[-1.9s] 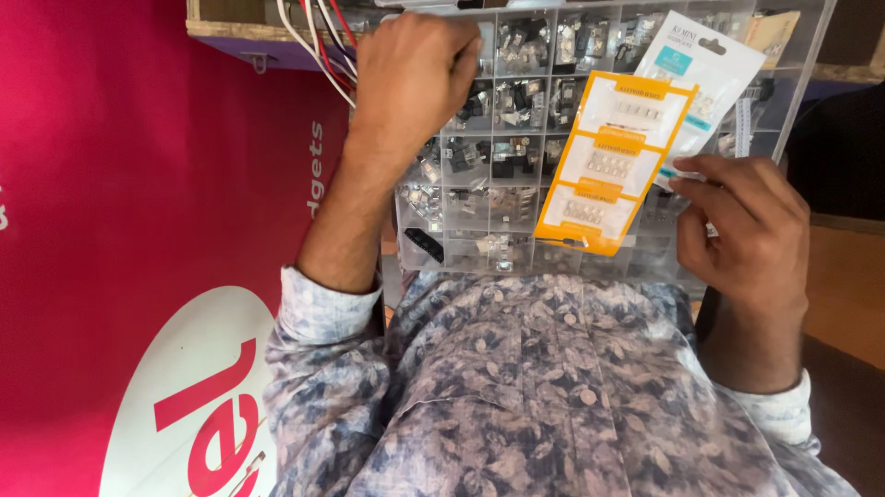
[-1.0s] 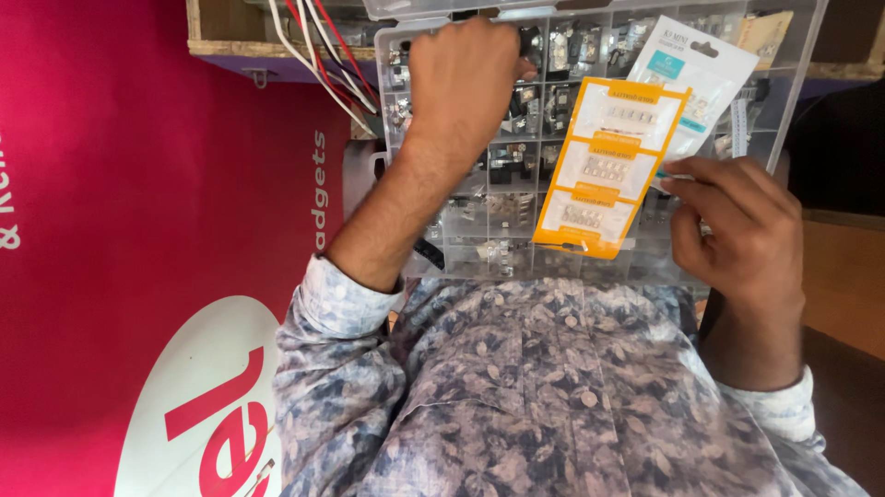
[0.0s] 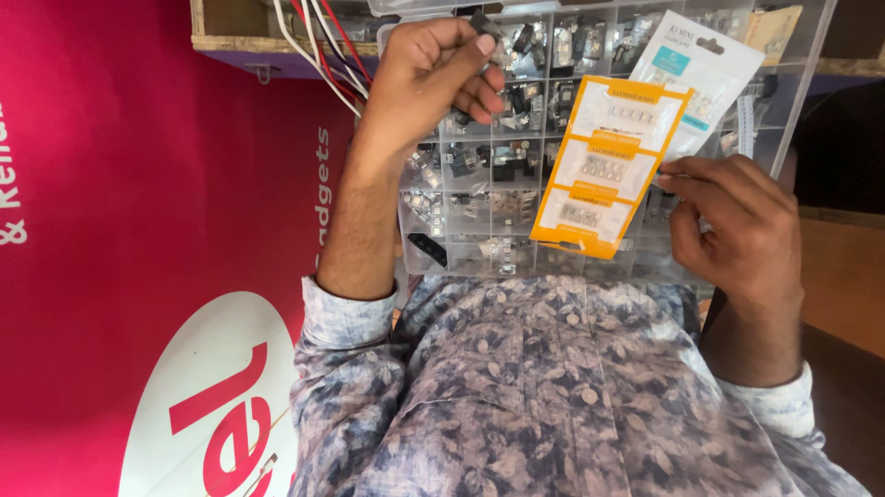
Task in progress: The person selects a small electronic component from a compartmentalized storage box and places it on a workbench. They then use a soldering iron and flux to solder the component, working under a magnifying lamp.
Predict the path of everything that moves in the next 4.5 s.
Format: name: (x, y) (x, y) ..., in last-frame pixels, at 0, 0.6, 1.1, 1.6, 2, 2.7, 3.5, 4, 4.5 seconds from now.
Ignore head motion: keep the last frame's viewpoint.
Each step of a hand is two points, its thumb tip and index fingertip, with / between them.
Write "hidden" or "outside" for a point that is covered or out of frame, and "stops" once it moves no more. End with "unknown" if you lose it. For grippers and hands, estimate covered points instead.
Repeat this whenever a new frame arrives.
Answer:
yellow three-pocket connector packet: (611, 167) (611, 167) (611, 167) (611, 167) (611, 167) (616, 143) (625, 132) stops
white packet with teal label: (694, 83) (694, 83) (694, 83) (694, 83) (694, 83) (705, 100) (711, 107) stops
short black component strip: (484, 25) (504, 25) (540, 53) (540, 53) hidden hidden hidden hidden hidden
small clear bag of components: (467, 206) (467, 206) hidden hidden hidden hidden (474, 163) (492, 157) (513, 165)
left hand: (484, 41)/(491, 65) (499, 38)/(515, 54) (530, 123)/(542, 88) (514, 123)/(533, 106) (479, 83)/(511, 42) (501, 215)/(476, 178) (455, 158)/(457, 155) (469, 164)/(468, 138) (454, 214)/(452, 215)
right hand: (687, 190)/(667, 178) (694, 190)/(673, 178) (696, 186)/(683, 178) (689, 185)/(679, 176) (686, 182)/(678, 173) (563, 234)/(572, 185) (683, 178)/(678, 157) (674, 174)/(671, 155) (670, 181)/(670, 158)

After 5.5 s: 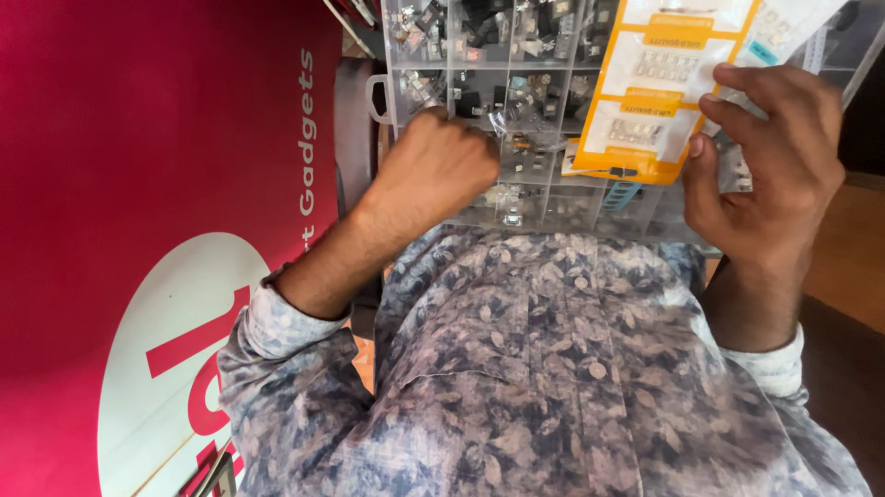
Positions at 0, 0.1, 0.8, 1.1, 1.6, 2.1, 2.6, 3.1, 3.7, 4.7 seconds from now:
tiny silver connector: hidden hidden (541, 165) (581, 189) (610, 212) (597, 203) (573, 182) (578, 185) (584, 181) (588, 177)
left hand: (469, 165)/(458, 177) (457, 162)/(448, 171) (528, 170)/(535, 160) (554, 186)/(563, 196) (584, 218)/(600, 205) (524, 184)/(535, 175) (389, 66)/(386, 45) (430, 42)/(408, 30) (409, 28)/outside (420, 47)/(407, 10)
right hand: (708, 134)/(710, 112) (707, 139)/(705, 116) (679, 172)/(683, 152) (599, 213)/(606, 182) (633, 211)/(643, 193) (621, 200)/(621, 186) (595, 178)/(583, 169) (597, 183)/(586, 173) (607, 178)/(594, 172) (608, 174)/(598, 167)

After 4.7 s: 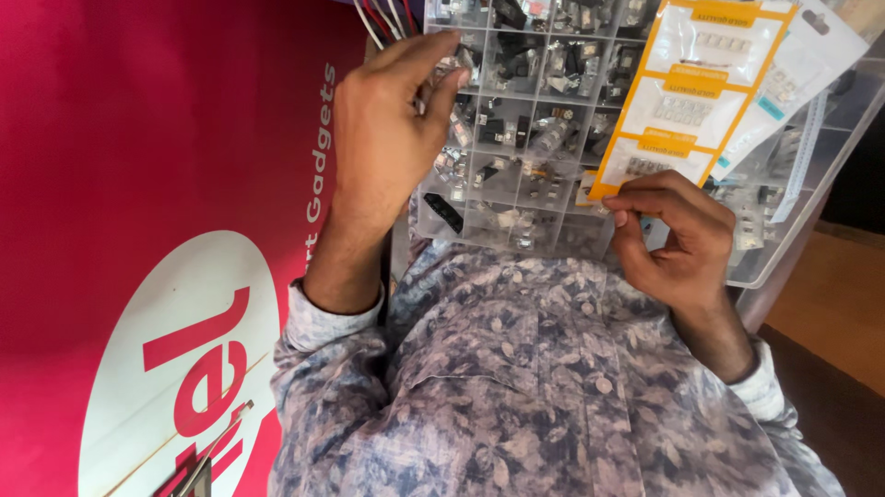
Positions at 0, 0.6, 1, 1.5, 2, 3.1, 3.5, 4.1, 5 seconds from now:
yellow three-pocket connector packet: (687, 108) (687, 108) (687, 108) (687, 108) (687, 108) (687, 108) (687, 108) (687, 108) (553, 65)
white packet with teal label: (785, 80) (785, 80) (785, 80) (785, 80) (785, 80) (785, 80) (785, 80) (785, 80) (680, 40)
tiny silver connector: (607, 207) (608, 206) (613, 204) (625, 194) (711, 99) (828, 57) (819, 61) (828, 66) outside
short black component strip: hidden hidden (488, 34) (518, 60) (526, 63) hidden hidden hidden hidden
left hand: (463, 74)/(455, 39) (521, 71)/(504, 71) (508, 47)/(496, 64) (510, 62)/(520, 65) (516, 75)/(522, 49) (590, 76)/(569, 78) (554, 42)/(549, 50) (611, 74)/(583, 79) (569, 82)/(567, 50)
right hand: (626, 206)/(617, 198) (626, 205)/(618, 198) (630, 202)/(621, 194) (638, 189)/(631, 180) (731, 96)/(730, 94) (852, 81)/(848, 79) (836, 84)/(836, 79) (831, 90)/(839, 81) outside

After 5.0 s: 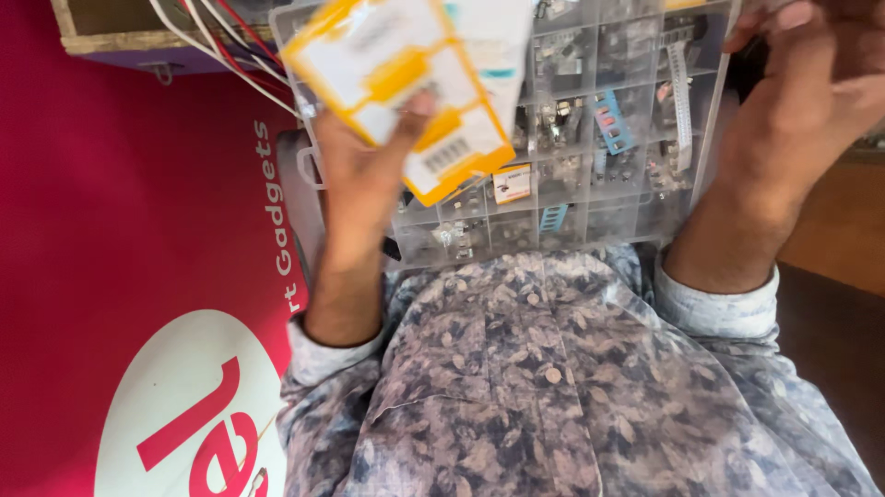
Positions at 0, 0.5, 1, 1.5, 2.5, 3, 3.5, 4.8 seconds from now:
yellow three-pocket connector packet: (404, 91) (376, 96) (379, 83) stops
white packet with teal label: (491, 48) (418, 61) (353, 120) stops
tiny silver connector: (729, 21) (773, 20) (613, 92) (544, 123) (497, 80) stops
left hand: (423, 104)/(416, 72) (386, 118)/(337, 87) (465, 136)/(448, 94) (541, 141)/(538, 109) (499, 93)/(490, 64) (494, 88)/(488, 66) stops
right hand: (800, 10)/(781, 26) (789, 29)/(759, 46) (630, 88)/(635, 78) (616, 94)/(618, 95) (588, 12)/outside (563, 11)/outside outside outside

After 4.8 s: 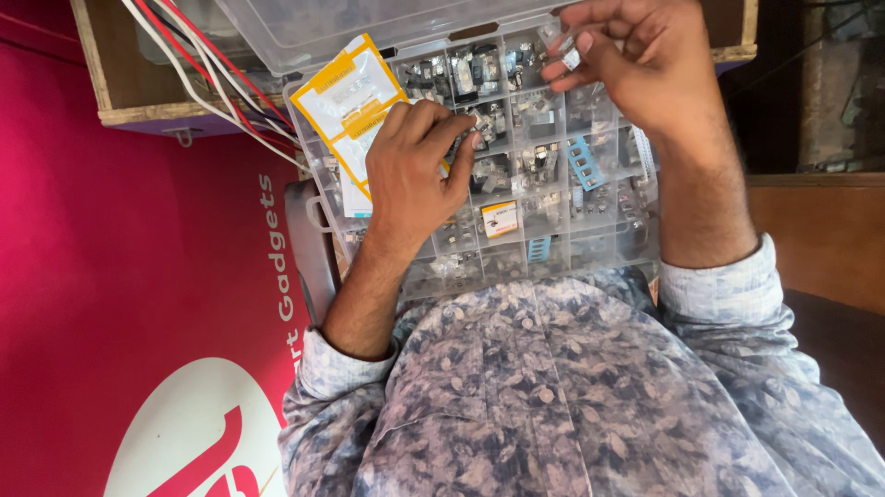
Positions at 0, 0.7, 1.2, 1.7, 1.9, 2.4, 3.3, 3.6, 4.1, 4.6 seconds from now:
yellow three-pocket connector packet: (379, 137) (379, 137) (379, 137) (379, 137) (379, 137) (379, 137) (414, 144) (404, 155) stops
small clear connector blister: (563, 46) (571, 38) (542, 50) (515, 61) stops
clear strip of silver connectors: hidden hidden hidden hidden hidden hidden (598, 97) (584, 114) (554, 149) (539, 115)
left hand: (474, 136)/(470, 124) (473, 138)/(470, 122) (472, 138)/(468, 126) (471, 137)/(467, 124) (471, 137)/(467, 125) (471, 137)/(469, 123) (498, 166)/(490, 135) (491, 153)/(474, 112) (524, 166)/(519, 142) (474, 136)/(463, 118)
right hand: (580, 31)/(565, 18) (582, 30)/(568, 12) (568, 41)/(560, 27) (581, 52)/(567, 29) (585, 52)/(570, 39) (603, 67)/(632, 28) (622, 66)/(636, 58) (617, 74)/(631, 74) (601, 104)/(603, 112) (600, 90)/(592, 88)

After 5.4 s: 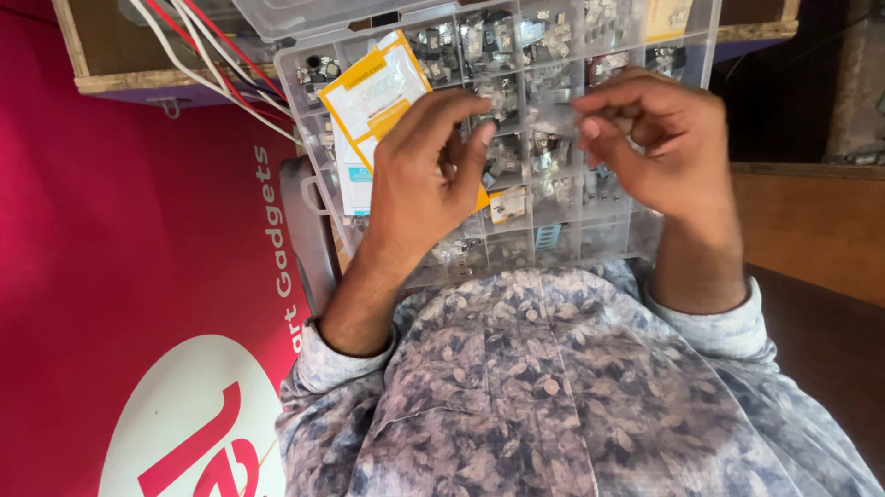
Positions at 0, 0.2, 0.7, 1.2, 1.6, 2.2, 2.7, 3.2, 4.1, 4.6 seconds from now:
clear strip of silver connectors: (556, 121) (565, 130) (568, 90) stops
left hand: (490, 129)/(482, 100) (515, 150)/(516, 101) (497, 127)/(492, 82) (489, 122)/(489, 78) (488, 117)/(490, 77) (488, 117)/(488, 79) (487, 116)/(487, 78) (489, 113)/(488, 79) (487, 117)/(487, 79) (503, 137)/(506, 111)
right hand: (586, 125)/(581, 105) (604, 128)/(602, 116) (717, 47)/(708, 26) (642, 88)/(617, 64) (634, 109)/(605, 83) (619, 28)/(632, 4) (615, 39)/(631, 2) (621, 23)/(630, 21) outside (718, 26)/(740, 10)

